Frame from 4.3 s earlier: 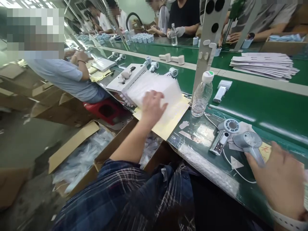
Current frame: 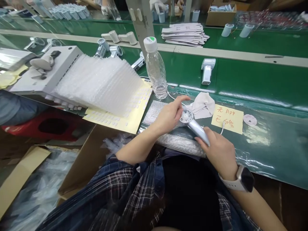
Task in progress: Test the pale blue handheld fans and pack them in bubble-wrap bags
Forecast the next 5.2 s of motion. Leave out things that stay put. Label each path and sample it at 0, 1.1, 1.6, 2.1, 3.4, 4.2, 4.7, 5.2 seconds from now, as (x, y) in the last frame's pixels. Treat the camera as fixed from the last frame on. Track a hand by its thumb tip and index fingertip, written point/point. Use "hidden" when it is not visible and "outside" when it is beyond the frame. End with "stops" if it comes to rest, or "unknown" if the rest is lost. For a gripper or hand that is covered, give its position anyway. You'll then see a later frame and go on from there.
pale blue handheld fan: (193, 124) hidden outside hidden outside hidden hidden hidden
pale blue handheld fan: (207, 71) (207, 71) (207, 71) (207, 71) (260, 69) hidden hidden (181, 68)
pale blue handheld fan: (139, 62) (139, 62) hidden hidden (250, 70) (197, 95) (191, 96) (191, 97)
bubble-wrap bag: (158, 114) hidden outside outside outside hidden hidden hidden
white charging cable: (174, 99) (174, 99) (174, 99) (174, 99) (214, 131) (214, 140) (180, 133) (182, 140)

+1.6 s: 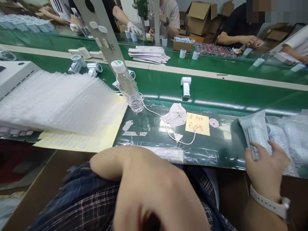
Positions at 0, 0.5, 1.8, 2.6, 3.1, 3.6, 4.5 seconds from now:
pale blue handheld fan: (257, 136) hidden (265, 136) hidden hidden hidden hidden
pale blue handheld fan: (186, 87) (186, 87) (202, 87) (175, 104) (150, 101) (152, 100) (143, 100)
pale blue handheld fan: hidden hidden (209, 85) (168, 107) (163, 108) (163, 109) (158, 111)
white charging cable: (167, 132) (167, 132) (194, 136) (185, 146) (151, 144) (153, 150) (156, 146)
right hand: (251, 148)/(253, 144) (218, 130)/(220, 127) (199, 123)/(200, 125) (194, 131)/(192, 129) (165, 141)/(170, 155) (171, 137)/(168, 146) (169, 139)/(168, 147)

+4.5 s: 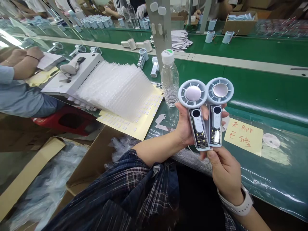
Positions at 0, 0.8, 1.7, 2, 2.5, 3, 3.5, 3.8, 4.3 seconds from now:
pale blue handheld fan: (218, 108) (206, 101) (231, 151) (229, 151) (232, 121) (279, 149) (262, 147) (260, 146) (257, 152)
pale blue handheld fan: (196, 110) (190, 103) (216, 148) (215, 147) (205, 119) (232, 123) (232, 124) (231, 126) (223, 120)
white charging cable: (193, 153) (200, 157) (190, 112) stops
small white wiping cloth: (225, 121) (225, 121) (241, 140) (242, 125) (224, 122) (208, 120) stops
left hand: (179, 102)/(203, 121) (174, 90)/(199, 111) (225, 132)/(227, 154) (225, 128)/(220, 154) (192, 108)/(210, 133) (237, 142)/(231, 130) (234, 154)/(229, 130) (236, 153)/(229, 132) (232, 139)/(223, 124)
right hand: (208, 148)/(203, 156) (211, 135)/(212, 143) (229, 140)/(219, 123) (234, 122)/(221, 124) unknown

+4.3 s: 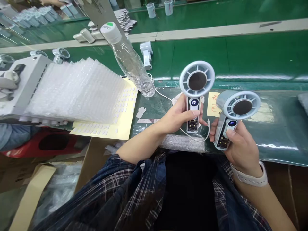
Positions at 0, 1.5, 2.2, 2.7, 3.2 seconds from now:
pale blue handheld fan: (233, 117) hidden (239, 117) (250, 116) (242, 117)
pale blue handheld fan: (195, 94) (214, 104) (204, 106) (217, 107) (215, 108)
left hand: (204, 112)/(198, 99) (203, 121)/(197, 106) (204, 109)/(207, 110) (215, 125)/(205, 109) (216, 128)/(201, 111)

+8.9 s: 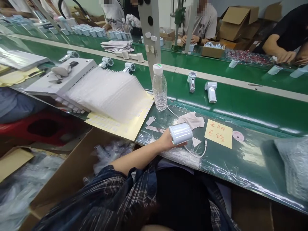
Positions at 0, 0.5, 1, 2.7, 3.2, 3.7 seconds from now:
pale blue handheld fan: hidden hidden (220, 136) (301, 160) (265, 149) (241, 142)
pale blue handheld fan: (181, 135) (184, 136) (192, 133) (275, 149) stops
pale blue handheld fan: (211, 90) (211, 90) (211, 90) (214, 121) (183, 136) (183, 136)
pale blue handheld fan: (192, 81) (192, 81) (192, 81) (204, 106) (170, 116) (170, 116)
left hand: (188, 146)/(188, 136) (189, 148)/(186, 130) (199, 143)/(203, 136) (200, 120)/(195, 115) (117, 106)/(110, 100) (154, 113)/(149, 111)

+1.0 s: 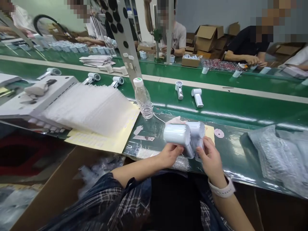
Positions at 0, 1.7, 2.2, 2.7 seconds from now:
pale blue handheld fan: (196, 136) (265, 146) (240, 142) (222, 139)
pale blue handheld fan: (178, 137) (246, 141) stops
pale blue handheld fan: (197, 97) (194, 123) (168, 141) (168, 141)
pale blue handheld fan: (180, 90) (186, 110) (157, 124) (157, 124)
left hand: (181, 145)/(187, 138) (185, 124)/(180, 119) (102, 120)/(94, 115) (140, 122)/(134, 122)
right hand: (197, 145)/(195, 142) (205, 135)/(205, 137) unknown

